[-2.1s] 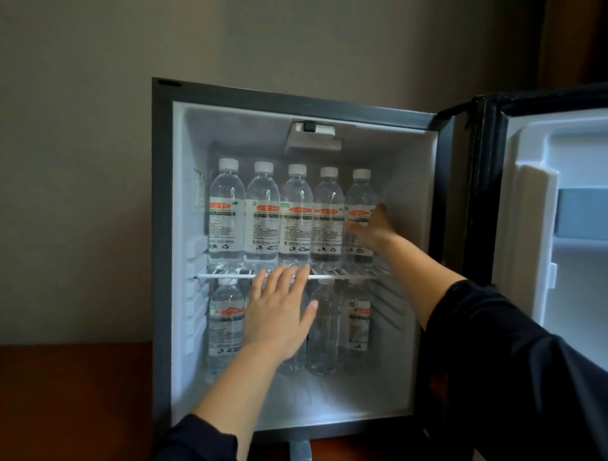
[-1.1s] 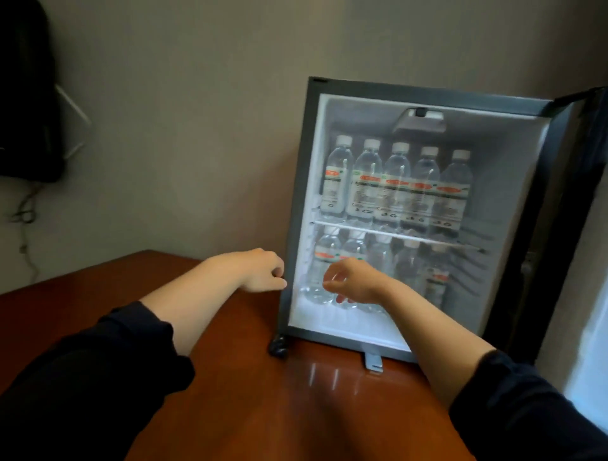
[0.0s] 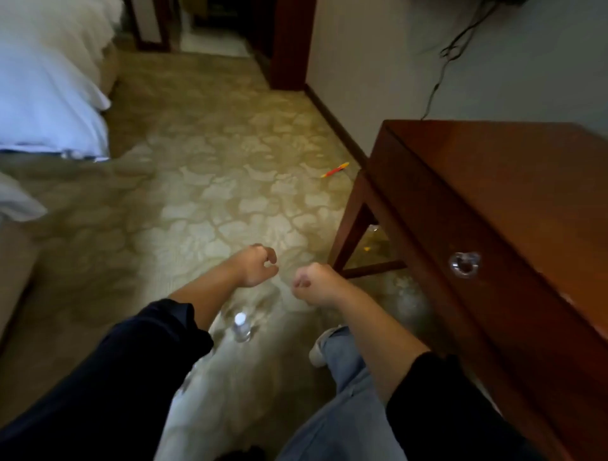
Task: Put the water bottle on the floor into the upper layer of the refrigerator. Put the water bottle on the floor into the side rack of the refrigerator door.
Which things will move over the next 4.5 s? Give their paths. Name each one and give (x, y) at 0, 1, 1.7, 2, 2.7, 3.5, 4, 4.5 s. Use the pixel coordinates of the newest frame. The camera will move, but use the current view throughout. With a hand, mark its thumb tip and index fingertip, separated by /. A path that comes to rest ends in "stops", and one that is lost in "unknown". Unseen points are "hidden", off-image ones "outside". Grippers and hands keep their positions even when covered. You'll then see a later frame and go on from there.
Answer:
clear water bottle with white cap: (241, 327) (244, 314) (268, 294) (288, 275) (495, 291) hidden hidden hidden
left hand: (277, 266)/(273, 260) (247, 325)/(239, 314) (263, 294)/(263, 289) (292, 269)/(293, 264) (447, 315)/(482, 253) unknown
right hand: (294, 287)/(295, 292) (262, 325)/(262, 329) (258, 317)/(269, 297) (272, 297)/(284, 276) (449, 271)/(467, 249) unknown

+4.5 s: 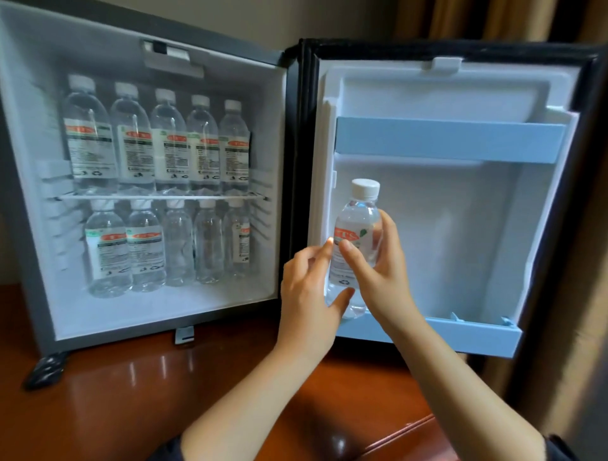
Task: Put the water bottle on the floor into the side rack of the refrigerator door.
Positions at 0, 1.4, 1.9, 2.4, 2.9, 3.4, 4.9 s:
left hand: (348, 290)/(329, 236) (327, 290)/(328, 262) (133, 386)/(146, 371) unknown
right hand: (342, 242)/(359, 211) (350, 266)/(371, 240) (168, 343)/(162, 339) unknown

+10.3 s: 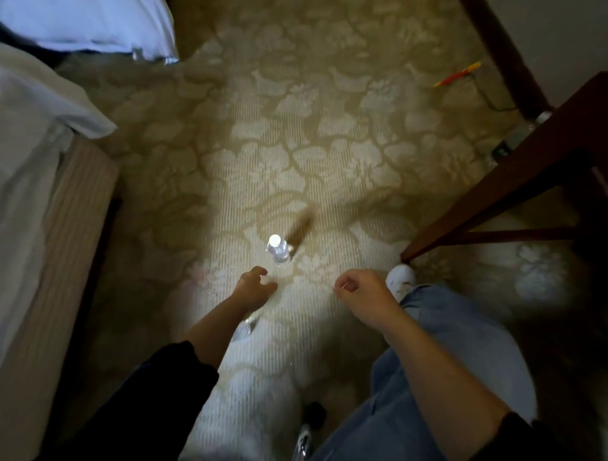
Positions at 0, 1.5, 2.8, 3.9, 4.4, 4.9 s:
clear water bottle with white cap: (278, 249) (325, 269) hidden hidden hidden hidden
left hand: (275, 283)/(265, 271) (329, 266)/(333, 254) unknown
right hand: (331, 286)/(331, 288) (364, 286)/(366, 273) unknown

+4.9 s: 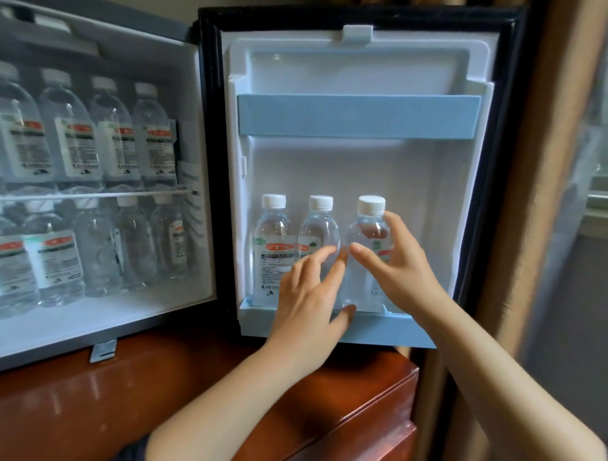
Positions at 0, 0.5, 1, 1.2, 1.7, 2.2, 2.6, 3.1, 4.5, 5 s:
left hand: (357, 296)/(348, 237) (346, 298)/(344, 248) (167, 385)/(187, 359) outside/(5, 460) unknown
right hand: (346, 242)/(362, 215) (354, 247)/(385, 217) (180, 346)/(181, 353) (9, 446)/(17, 447) unknown

